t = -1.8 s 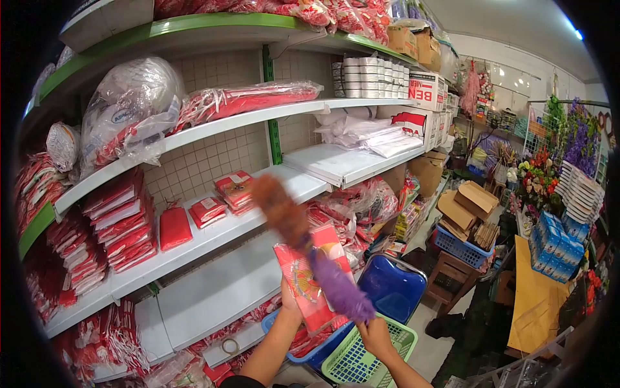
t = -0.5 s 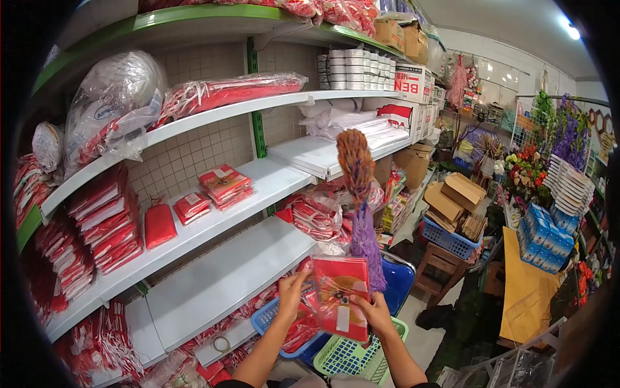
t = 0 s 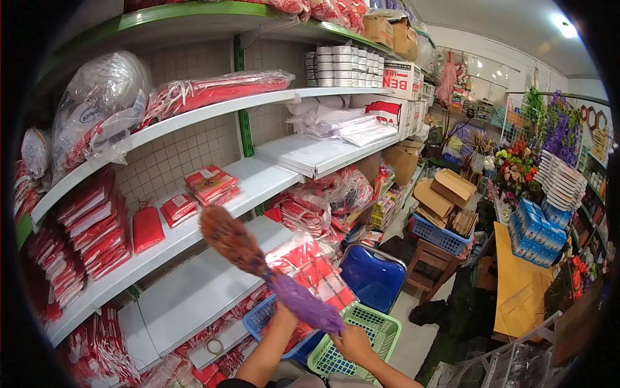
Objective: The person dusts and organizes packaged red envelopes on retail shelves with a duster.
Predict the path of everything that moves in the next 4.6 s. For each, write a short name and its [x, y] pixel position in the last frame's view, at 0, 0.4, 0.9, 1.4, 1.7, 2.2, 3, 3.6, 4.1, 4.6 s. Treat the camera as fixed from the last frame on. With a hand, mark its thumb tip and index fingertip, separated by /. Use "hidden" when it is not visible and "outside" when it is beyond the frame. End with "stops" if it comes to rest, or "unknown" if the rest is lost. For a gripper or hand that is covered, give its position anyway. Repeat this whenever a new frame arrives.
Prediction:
purple and brown feather duster: [279, 283] [301, 276] [322, 275] [280, 209] [269, 159] [265, 170] stops
red packet with gold eagle emblem: [310, 278] [311, 280] [280, 273] [246, 265] [213, 256] [193, 227] [212, 175] stops
left hand: [280, 273]/[306, 266] [279, 271]/[303, 267] [256, 256]/[272, 250] [219, 255]/[238, 247] [195, 237]/[218, 233] [179, 215]/[202, 211] [198, 182]/[191, 168] [198, 182]/[193, 164] [270, 276]/[270, 260] [286, 325]/[279, 316]
right hand: [330, 331]/[336, 328] [340, 331]/[347, 335] [341, 336]/[344, 337] [301, 262]/[303, 255] [282, 187]/[284, 174] [202, 232]/[198, 205] [223, 166]/[219, 155] [223, 169]/[220, 162] [292, 266]/[292, 259] [301, 323]/[297, 307]

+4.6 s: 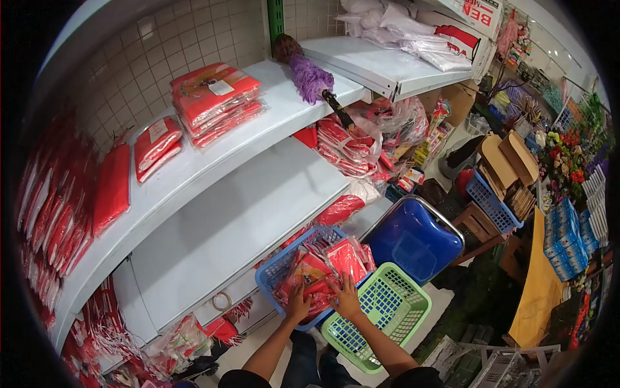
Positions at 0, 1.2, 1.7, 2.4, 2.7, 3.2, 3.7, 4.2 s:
purple and brown feather duster: [308, 78] [308, 78] [308, 78] [307, 72] [313, 73] [291, 230] [351, 224] [335, 304]
red packet with gold eagle emblem: [310, 276] [314, 271] [326, 247] [260, 172] [262, 168] [288, 170] [316, 264] [324, 221]
left hand: [311, 295]/[302, 282] [301, 282]/[295, 276] [282, 260]/[312, 248] [191, 155]/[230, 139] [197, 148]/[235, 133] [210, 202]/[238, 195] [290, 305]/[343, 287] [268, 268]/[304, 251]
right hand: [331, 299]/[329, 279] [331, 292]/[341, 273] [377, 266]/[376, 245] [329, 98]/[339, 74] [332, 105]/[345, 95] [372, 313]/[377, 296] [401, 335]/[407, 325] [398, 367]/[401, 360]

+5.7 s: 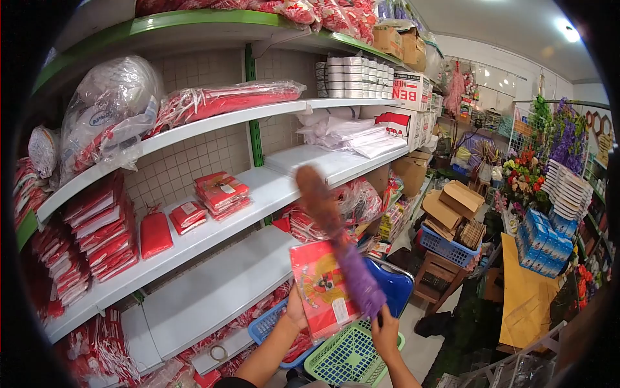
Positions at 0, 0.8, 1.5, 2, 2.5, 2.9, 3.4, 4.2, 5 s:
purple and brown feather duster: [347, 256] [314, 254] [313, 279] [312, 294] [256, 286] [286, 186] [273, 183] stops
red packet with gold eagle emblem: [325, 287] [352, 287] [331, 293] [267, 275] [262, 263] [237, 255] [215, 229] [226, 187] [221, 184]
left hand: [302, 275]/[326, 272] [323, 296]/[342, 292] [292, 285]/[315, 281] [236, 264]/[256, 257] [221, 263]/[237, 258] [202, 245]/[215, 236] [189, 214]/[202, 206] [215, 198]/[208, 183] [225, 206]/[214, 191]
right hand: [372, 315]/[374, 306] [339, 319]/[345, 307] [353, 335]/[355, 322] [341, 349]/[343, 334] [311, 322]/[312, 318] [304, 232]/[306, 217] [252, 193]/[262, 172] [239, 175]/[237, 163] [225, 194]/[222, 191]

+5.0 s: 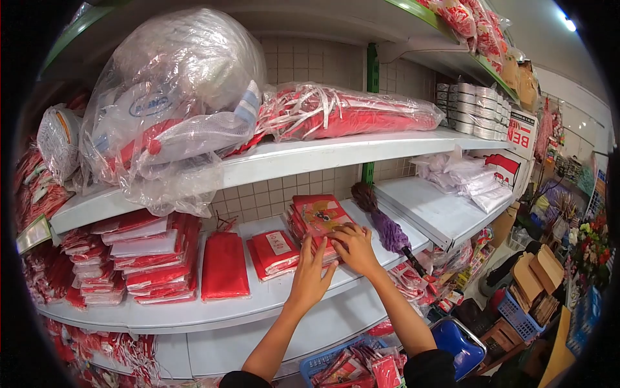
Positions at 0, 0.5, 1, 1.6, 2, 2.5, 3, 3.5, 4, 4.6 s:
purple and brown feather duster: [387, 230] [387, 230] [387, 230] [387, 230] [387, 230] [387, 230] [387, 230] [387, 230] [386, 226] [391, 321]
red packet with gold eagle emblem: hidden [351, 375] [351, 375] [351, 375] [355, 373] [361, 373] [379, 360] [363, 341] [349, 308] [357, 334]
left hand: [336, 264]/[324, 239] [357, 312]/[367, 301] [349, 377]/[352, 373] [346, 374]/[345, 370] [352, 369]/[350, 358] [357, 371]/[354, 361] [351, 341]/[367, 338] [334, 330]/[361, 323] [320, 297]/[340, 291] [334, 320]/[359, 313]
right hand: [336, 243]/[331, 236] [381, 319]/[379, 313] outside/[379, 382] outside/[365, 376] outside/[366, 377] [370, 387]/[371, 378] [401, 360]/[396, 351] [419, 337]/[433, 320] [404, 253]/[410, 242] [407, 380]/[411, 381]

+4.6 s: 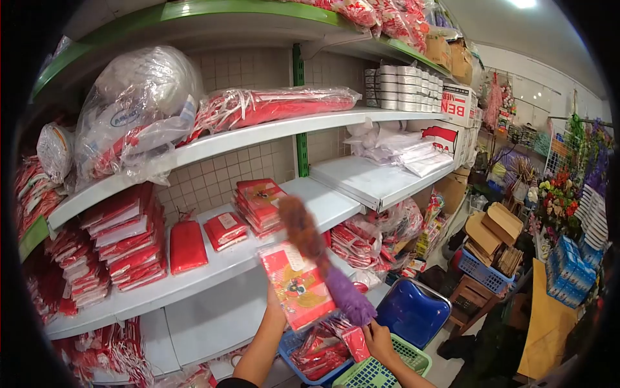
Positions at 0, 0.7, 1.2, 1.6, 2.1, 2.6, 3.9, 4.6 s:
purple and brown feather duster: [334, 276] [343, 316] [345, 316] [360, 300] [352, 326] [407, 265] [362, 292] [358, 307]
red packet with gold eagle emblem: [297, 283] [300, 311] [304, 303] [327, 316] [340, 309] [368, 334] [348, 338] [311, 309]
left hand: [274, 270]/[295, 264] [274, 303]/[296, 294] [272, 295]/[291, 288] [306, 302]/[328, 297] [306, 304]/[327, 296] [343, 310]/[363, 308] [326, 316]/[353, 312] [279, 297]/[297, 291]
right hand: [360, 328]/[366, 330] [370, 371]/[375, 373] [370, 369]/[374, 372] [372, 362]/[377, 366] [395, 370]/[400, 369] [402, 347]/[389, 343] [385, 355]/[388, 356] [376, 366]/[381, 368]

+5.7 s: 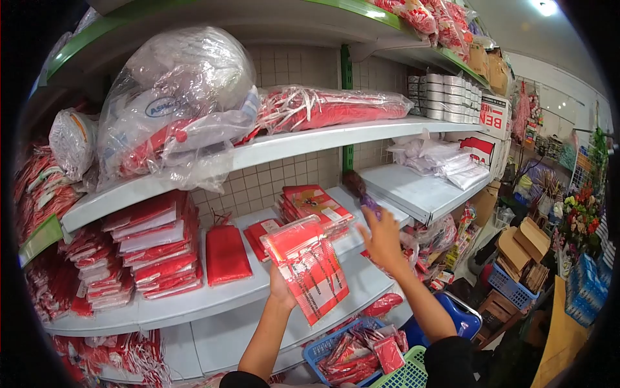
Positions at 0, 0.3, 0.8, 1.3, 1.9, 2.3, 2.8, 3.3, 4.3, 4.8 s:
red packet with gold eagle emblem: [307, 269] [334, 246] [323, 196] [314, 205] stops
red packet with gold eagle emblem: hidden hidden hidden hidden hidden [357, 356] [357, 356] [357, 356] [370, 342] [388, 322]
left hand: [281, 248]/[307, 243] [302, 216]/[332, 219] [317, 214]/[301, 193] [318, 225]/[312, 210] [319, 217]/[305, 200] [356, 302]/[365, 288] [356, 372]/[353, 362] [355, 353]/[348, 347] [360, 337]/[358, 329] [360, 312]/[372, 308]
right hand: [360, 233]/[371, 210] [341, 251]/[341, 221] [338, 189]/[334, 173] [324, 204]/[324, 197] [330, 197]/[335, 189] [366, 297]/[370, 287] [370, 374]/[373, 358] [363, 369]/[367, 355] [386, 353]/[386, 345] [411, 319]/[410, 306]

